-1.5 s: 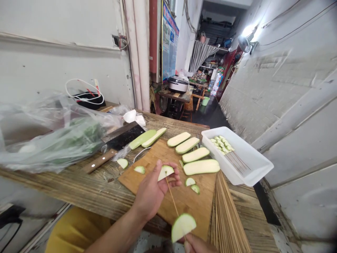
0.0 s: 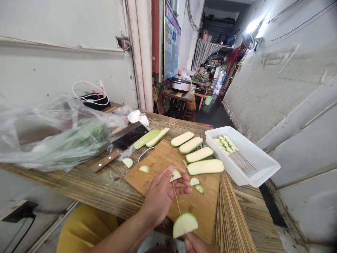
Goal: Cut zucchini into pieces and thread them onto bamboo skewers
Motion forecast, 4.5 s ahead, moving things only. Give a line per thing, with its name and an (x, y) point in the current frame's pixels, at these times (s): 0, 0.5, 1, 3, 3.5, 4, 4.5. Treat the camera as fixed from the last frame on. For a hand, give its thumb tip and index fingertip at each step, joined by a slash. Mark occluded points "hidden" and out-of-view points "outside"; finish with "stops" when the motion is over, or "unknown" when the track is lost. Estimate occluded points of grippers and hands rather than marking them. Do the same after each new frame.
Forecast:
half-moon zucchini slice: (176, 175) (176, 176) (186, 195) (178, 213) (149, 195) (133, 158) (134, 158)
left hand: (175, 168)/(183, 173) (176, 169)/(185, 174) (189, 182)/(199, 191) (174, 217)/(181, 215) (142, 197)/(146, 189) (134, 170)/(140, 165) (149, 174)/(151, 170)

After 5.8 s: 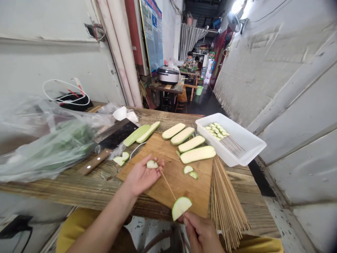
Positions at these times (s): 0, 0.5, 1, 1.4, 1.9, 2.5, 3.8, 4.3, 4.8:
bamboo skewer with large zucchini slice: (180, 206) (213, 194) (217, 196) (211, 198) (191, 206) (191, 205) (192, 206) stops
small zucchini wedge: (152, 164) (157, 166) (162, 167) stops
half-moon zucchini slice: (188, 169) (188, 169) (187, 171) (189, 172) (170, 162) (172, 163) (173, 163) (174, 164) (177, 167)
left hand: (153, 156)/(157, 159) (173, 169)/(173, 163) (186, 173)/(186, 169) (188, 174)/(188, 171) (171, 160)/(172, 158) (173, 160)/(174, 160) (173, 160)/(175, 161) (176, 160)/(177, 160) (179, 164)/(181, 163)
right hand: (186, 220)/(179, 231) (215, 207)/(208, 208) (219, 210)/(211, 212) (214, 212)/(207, 216) (196, 220)/(189, 226) (196, 220)/(188, 226) (197, 220)/(190, 231) stops

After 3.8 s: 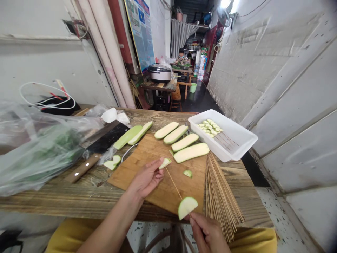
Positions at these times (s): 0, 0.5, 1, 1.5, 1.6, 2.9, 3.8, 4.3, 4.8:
bamboo skewer with large zucchini slice: (186, 205) (186, 207) (187, 206) (186, 207) (186, 206) (193, 196) (187, 200) (183, 204) (183, 204)
half-moon zucchini slice: (165, 163) (166, 164) (169, 167) (172, 169) (173, 169) (188, 184) (183, 190) (178, 194) (178, 194)
left hand: (165, 160)/(168, 160) (168, 160)/(169, 159) (171, 163)/(173, 162) (173, 165)/(176, 163) (174, 165)/(177, 163) (172, 176)/(178, 169) (162, 171)/(156, 163) (160, 164)/(156, 165) (159, 165)/(160, 163)
right hand: (191, 219)/(184, 230) (191, 222)/(185, 231) (191, 221)/(185, 231) (191, 223)/(183, 226) (191, 223)/(181, 222) (196, 215)/(187, 212) (192, 215)/(185, 218) (187, 217)/(181, 224) (186, 217)/(180, 223)

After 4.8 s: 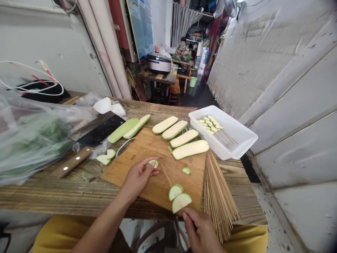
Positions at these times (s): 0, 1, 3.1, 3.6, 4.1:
bamboo skewer with large zucchini slice: (180, 201) (209, 181) (198, 159) stops
small zucchini wedge: (153, 163) (150, 148) stops
half-moon zucchini slice: (175, 191) (205, 172) (198, 153) stops
long zucchini half: (191, 150) (191, 150) hidden (161, 170) (161, 170)
cleaver with wooden handle: (96, 136) (96, 136) (96, 136) (97, 134) (82, 110)
left hand: (157, 162)/(158, 159) (157, 146)/(155, 140) unknown
right hand: (184, 216)/(178, 221) (215, 190)/(212, 196) (207, 180)/(207, 183) unknown

